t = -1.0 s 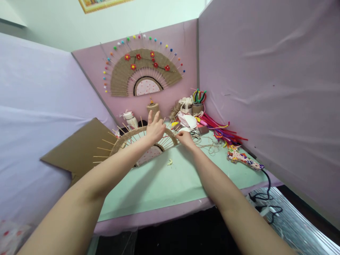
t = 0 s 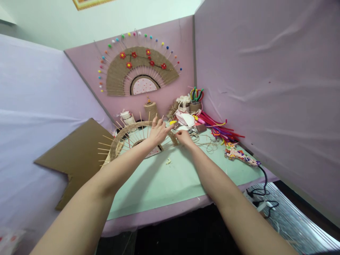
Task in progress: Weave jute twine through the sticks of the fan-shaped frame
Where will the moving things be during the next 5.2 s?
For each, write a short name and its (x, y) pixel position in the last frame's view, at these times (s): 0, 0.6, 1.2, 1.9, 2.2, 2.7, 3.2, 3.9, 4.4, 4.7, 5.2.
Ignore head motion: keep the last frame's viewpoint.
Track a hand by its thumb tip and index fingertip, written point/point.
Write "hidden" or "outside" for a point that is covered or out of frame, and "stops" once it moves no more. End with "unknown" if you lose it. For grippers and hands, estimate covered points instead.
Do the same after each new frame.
fan-shaped stick frame with narrow woven band: (139, 137) (139, 137) (139, 138) (139, 138) (139, 137) (142, 136) (146, 140) (135, 125) (128, 126) stops
left hand: (163, 129)/(172, 126) (166, 132)/(169, 132) (166, 132)/(170, 131) (165, 131)/(174, 127) (167, 133)/(171, 132) (170, 145)/(172, 139) (147, 157)/(144, 155) (144, 139)/(139, 136) (137, 140)/(133, 137) (137, 140)/(131, 137) (137, 139)/(131, 136)
right hand: (174, 134)/(176, 137) (176, 132)/(178, 136) (183, 126)/(181, 126) (178, 141)/(177, 142) (178, 142)/(177, 142) (179, 142)/(178, 142) (180, 143)/(178, 143) (176, 133)/(176, 134) (176, 128)/(175, 127) (179, 128)/(177, 126) (176, 131)/(177, 132)

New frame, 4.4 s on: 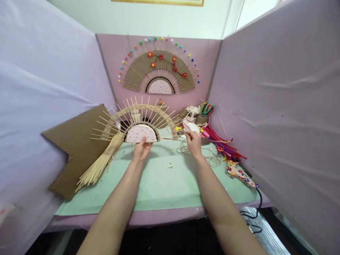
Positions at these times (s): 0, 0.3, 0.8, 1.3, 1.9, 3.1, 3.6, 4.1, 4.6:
fan-shaped stick frame with narrow woven band: (141, 120) (140, 120) (139, 120) (140, 119) (146, 120) (152, 129) stops
loose strand of jute twine: (208, 155) (209, 155) (209, 155) (208, 154) (188, 154) (185, 155) (190, 156) (191, 154) (188, 151)
left hand: (146, 136)/(143, 133) (145, 136)/(141, 132) (145, 136)/(140, 131) (145, 136)/(141, 131) (143, 136)/(142, 130) (155, 141)/(165, 139) stops
right hand: (186, 134)/(184, 133) (189, 135)/(185, 133) (186, 137)/(185, 138) (176, 147)/(176, 149) (183, 142)/(183, 143) (175, 145)/(175, 139) (192, 138)/(193, 137) (193, 139)/(197, 138) (193, 143)/(195, 139)

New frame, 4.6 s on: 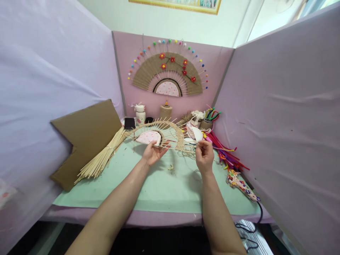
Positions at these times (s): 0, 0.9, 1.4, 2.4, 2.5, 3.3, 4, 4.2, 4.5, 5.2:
fan-shaped stick frame with narrow woven band: (155, 130) (156, 129) (152, 125) (149, 125) (149, 124) (151, 128) (151, 129) (151, 129) (153, 129) (156, 131)
loose strand of jute twine: (191, 154) (187, 159) (184, 157) (184, 157) (183, 156) (186, 160) (188, 161) (188, 163) (187, 163) (190, 165)
left hand: (157, 142)/(165, 140) (159, 142)/(167, 141) (160, 140)/(169, 139) (162, 141)/(169, 139) (163, 140)/(168, 138) (170, 142)/(171, 135) (169, 143)/(170, 135) (170, 143)/(171, 135) (172, 145)/(173, 136) (174, 148)/(176, 138)
right hand: (197, 148)/(199, 143) (185, 146)/(191, 146) (183, 151)/(183, 146) (185, 144)/(185, 147) (184, 144)/(184, 148) (182, 149)/(181, 151) (188, 147)/(188, 145) (186, 145)/(185, 141) (185, 145)/(185, 148) (189, 145)/(188, 148)

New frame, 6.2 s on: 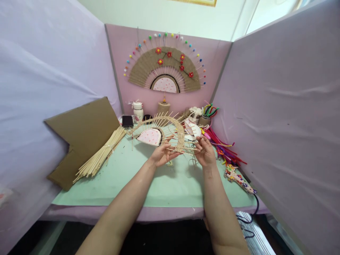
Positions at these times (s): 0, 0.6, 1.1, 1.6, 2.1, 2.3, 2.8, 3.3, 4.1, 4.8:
fan-shaped stick frame with narrow woven band: (156, 129) (160, 134) (160, 135) (165, 140) (162, 140) (160, 141) (158, 144) (157, 144) (156, 144) (157, 149)
left hand: (171, 145)/(174, 136) (173, 149)/(176, 142) (173, 149)/(176, 142) (178, 157)/(180, 147) (172, 156)/(178, 150) (170, 160)/(176, 152) (167, 163)/(172, 153) (169, 167)/(171, 154) (169, 167)/(170, 154) (169, 171)/(171, 158)
right hand: (201, 139)/(201, 137) (201, 139)/(202, 137) (190, 141)/(191, 142) (187, 142)/(187, 144) (183, 143)/(184, 144) (181, 145)/(182, 145) (180, 148)/(183, 150) (186, 151)/(188, 150) (194, 153)/(197, 152) (188, 147)/(191, 147)

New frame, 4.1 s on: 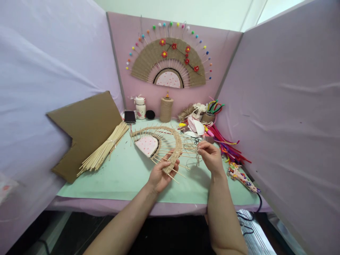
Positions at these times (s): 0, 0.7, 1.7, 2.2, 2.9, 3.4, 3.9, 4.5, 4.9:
fan-shaped stick frame with narrow woven band: (159, 140) (160, 145) (152, 154) (155, 155) (151, 158) (149, 160) (148, 162) stops
loose strand of jute twine: (193, 154) (192, 150) (186, 148) (189, 151) (188, 153) (188, 152) (188, 153) stops
left hand: (172, 164)/(173, 150) (171, 168)/(174, 154) (145, 191)/(157, 171) (148, 191)/(161, 173) (143, 180)/(155, 172) (141, 191)/(144, 187) (134, 172)/(131, 174) (164, 167)/(164, 159) (163, 167)/(163, 160)
right hand: (198, 150)/(200, 149) (192, 144)/(195, 144) (180, 156)/(181, 157) (173, 156)/(176, 157) (174, 158)/(177, 158) (171, 165)/(170, 164) (171, 169)/(171, 171) (173, 168)/(177, 173) (176, 170)/(179, 173)

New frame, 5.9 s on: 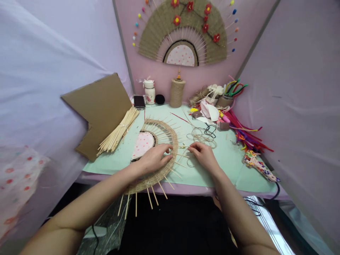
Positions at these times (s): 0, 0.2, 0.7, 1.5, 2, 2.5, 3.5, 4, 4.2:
fan-shaped stick frame with narrow woven band: (157, 147) (156, 148) (157, 149) (161, 155) (157, 153) (154, 150) (141, 133) (165, 106) (164, 104)
loose strand of jute twine: (200, 138) (200, 137) (201, 136) (201, 137) (194, 140) (194, 139) (171, 145) (176, 145) (176, 143)
left hand: (172, 155)/(173, 149) (172, 158)/(173, 151) (170, 161)/(173, 155) (142, 147)/(138, 141) unknown
right hand: (189, 147)/(189, 150) (188, 144)/(188, 148) (187, 142)/(186, 144) (186, 145)/(186, 147) (195, 138)/(195, 140) (193, 119)/(192, 123) (169, 128)/(174, 130) (185, 120)/(187, 121) (180, 120)/(180, 123)

